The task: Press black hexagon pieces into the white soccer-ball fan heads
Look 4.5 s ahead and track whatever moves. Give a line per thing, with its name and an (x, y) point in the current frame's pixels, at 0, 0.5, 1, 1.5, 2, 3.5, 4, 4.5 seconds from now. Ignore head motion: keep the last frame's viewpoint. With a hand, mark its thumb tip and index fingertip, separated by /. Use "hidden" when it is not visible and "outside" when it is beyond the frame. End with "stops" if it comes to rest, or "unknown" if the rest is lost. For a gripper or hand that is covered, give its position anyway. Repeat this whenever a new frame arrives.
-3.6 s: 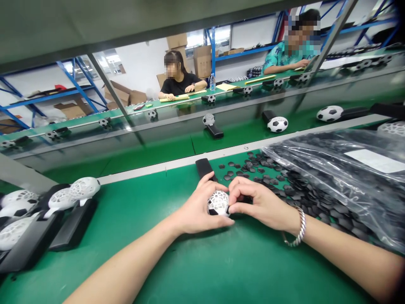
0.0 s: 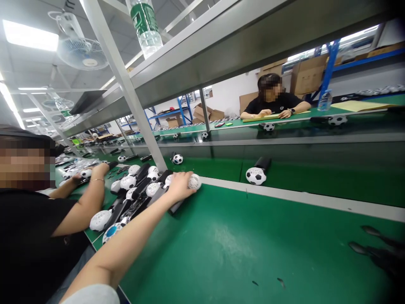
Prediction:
soccer-ball fan with black handle: (192, 182) (206, 212) (294, 247) (348, 256) (344, 254) (355, 261) (363, 269) (344, 260)
black hexagon piece: hidden hidden hidden (385, 272) (384, 270) (346, 280) (346, 284) (319, 273)
left hand: (197, 193)/(195, 176) (207, 225)/(212, 195) (296, 278)/(274, 212) (339, 289)/(333, 226) (308, 264)/(318, 229) (351, 294)/(343, 245) (347, 301)/(336, 244) (312, 280)/(309, 243)

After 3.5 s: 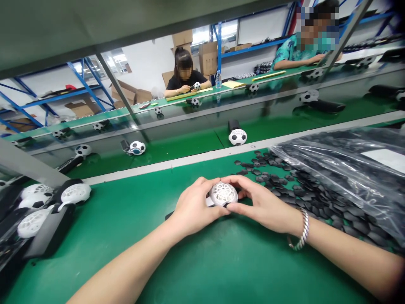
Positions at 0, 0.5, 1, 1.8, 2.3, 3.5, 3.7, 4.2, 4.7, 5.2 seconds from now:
soccer-ball fan with black handle: (223, 195) (230, 199) (220, 198) (212, 196) (216, 199) (214, 204) (213, 204) (212, 202) (214, 206) (205, 199)
black hexagon piece: (227, 205) (228, 207) (217, 209) hidden hidden hidden hidden hidden hidden hidden
black hexagon piece: hidden hidden hidden hidden hidden (233, 203) (228, 205) (223, 207) (221, 209) hidden
left hand: (229, 212)/(225, 182) (228, 218)/(223, 183) (213, 217)/(212, 190) (229, 214)/(216, 181) (229, 212)/(222, 187) (208, 220)/(228, 191) (208, 221)/(227, 194) (227, 217)/(228, 195) (224, 220)/(226, 196) (220, 220)/(219, 188)
right hand: (230, 206)/(221, 184) (234, 190)/(228, 181) (233, 174)/(232, 176) (231, 202)/(233, 205) (223, 208)/(232, 206) (235, 202)/(235, 204) (232, 204)/(228, 209) (226, 203)/(226, 200) (227, 190)/(230, 186) (247, 189)/(244, 194)

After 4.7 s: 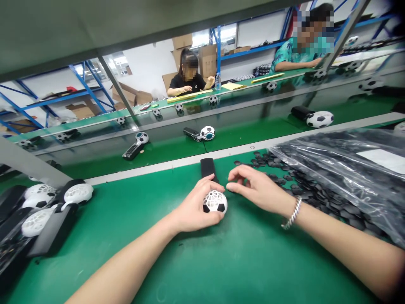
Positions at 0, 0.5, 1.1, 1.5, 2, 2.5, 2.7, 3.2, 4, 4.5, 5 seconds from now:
soccer-ball fan with black handle: (215, 203) (208, 197) (212, 194) (211, 198) (211, 198) (212, 190) (209, 141) (298, 122) stops
soccer-ball fan with black handle: (141, 139) (141, 139) (141, 139) (141, 139) (141, 139) (141, 139) (141, 139) (183, 129) (228, 199) (235, 201) (226, 195)
black hexagon piece: hidden hidden hidden (231, 196) (221, 202) (218, 196) hidden hidden hidden hidden hidden
black hexagon piece: hidden hidden hidden hidden hidden hidden hidden hidden hidden (238, 180) (229, 208)
left hand: (224, 218)/(226, 194) (220, 218)/(219, 187) (209, 215)/(220, 188) (208, 215)/(223, 190) (224, 211)/(222, 191) (219, 198)/(220, 182) (212, 151)/(205, 139) (177, 145)/(171, 141) (199, 211)/(201, 197) (223, 220)/(220, 184) (230, 218)/(224, 178)
right hand: (227, 189)/(229, 185) (246, 188)/(244, 193) (258, 188)/(246, 193) (235, 194)/(233, 198) (224, 201)/(226, 206) (221, 193)/(223, 194) (239, 174)/(238, 172) (233, 182)/(228, 186) (242, 180)/(239, 184) (240, 180)/(238, 183) (232, 205)/(233, 210)

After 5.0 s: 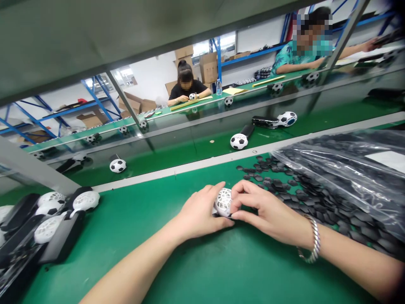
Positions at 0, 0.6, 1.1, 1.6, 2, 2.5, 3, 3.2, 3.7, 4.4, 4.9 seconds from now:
soccer-ball fan with black handle: (225, 203) (224, 202) (225, 204) (224, 204) (222, 203) (218, 202) (217, 201) (217, 201) (223, 203) (225, 213) (220, 211)
black hexagon piece: hidden hidden hidden (239, 197) (235, 207) (229, 211) (226, 209) (225, 209) (226, 207) hidden hidden
left hand: (233, 225)/(226, 184) (235, 220)/(229, 187) (204, 204)/(231, 190) (204, 202)/(229, 189) (206, 205)/(230, 188) (235, 228)/(229, 186) (234, 219)/(228, 187) (233, 219)/(228, 186) (231, 214)/(226, 186) (233, 234)/(233, 196) (231, 229)/(233, 197)
right hand: (234, 211)/(235, 217) (236, 205)/(235, 196) (250, 200)/(253, 204) (241, 197)/(239, 201) (239, 207)/(232, 210) (231, 210)/(235, 216) (229, 208)/(236, 208) (228, 209)/(236, 208) (226, 209)/(234, 202) (246, 185)/(247, 186) (236, 212)/(236, 216)

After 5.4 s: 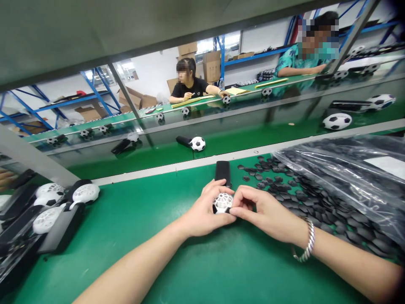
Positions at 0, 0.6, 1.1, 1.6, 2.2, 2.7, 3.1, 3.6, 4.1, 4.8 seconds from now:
soccer-ball fan with black handle: (223, 203) (226, 209) (221, 204) (221, 202) (217, 198) (217, 198) (219, 201) (219, 200) (219, 200) (216, 194)
black hexagon piece: hidden hidden hidden hidden hidden hidden hidden (237, 198) (227, 206) (225, 202)
left hand: (235, 220)/(235, 195) (238, 230)/(239, 198) (225, 224)/(233, 193) (223, 218)/(227, 192) (218, 214)/(221, 189) (218, 214)/(222, 189) (219, 217)/(227, 192) (218, 216)/(227, 191) (231, 214)/(227, 193) (224, 209)/(227, 192)
right hand: (232, 208)/(239, 213) (257, 175)/(258, 176) (248, 192)/(245, 196) (260, 182)/(259, 188) (255, 202)/(255, 200) (250, 194)/(251, 193) (253, 196)/(244, 199) (242, 200)/(240, 203) (231, 203)/(229, 209) (228, 200)/(231, 203)

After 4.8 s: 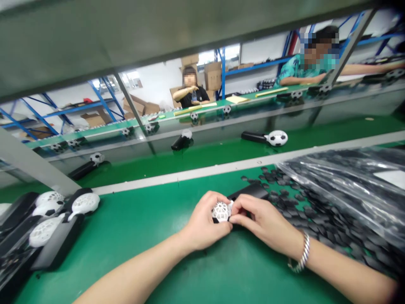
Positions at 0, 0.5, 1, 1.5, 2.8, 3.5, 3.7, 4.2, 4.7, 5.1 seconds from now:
soccer-ball fan with black handle: (221, 212) (233, 146) stops
soccer-ball fan with black handle: (186, 135) (194, 130) (200, 142) (217, 196) (245, 208) (240, 213) (238, 213) stops
black hexagon piece: hidden hidden hidden (251, 198) (241, 216) (224, 217) (224, 217) hidden hidden hidden
black hexagon piece: hidden hidden hidden hidden hidden hidden (252, 205) (241, 220) stops
left hand: (229, 226)/(231, 207) (197, 138)/(190, 132) (185, 158)/(182, 150) (203, 221)/(196, 188) (245, 224)/(240, 194) (213, 212)/(240, 196) (227, 227)/(235, 195) (245, 229)/(236, 200) (247, 233)/(236, 199) (244, 230)/(236, 200)
right hand: (232, 217)/(236, 220) (265, 199)/(258, 188) (273, 196)/(265, 200) (252, 201)/(250, 199) (244, 214)/(244, 203) (266, 204)/(264, 209) (254, 204)/(256, 209) (243, 221)/(248, 220) (242, 220)/(247, 220) (242, 219)/(246, 212)

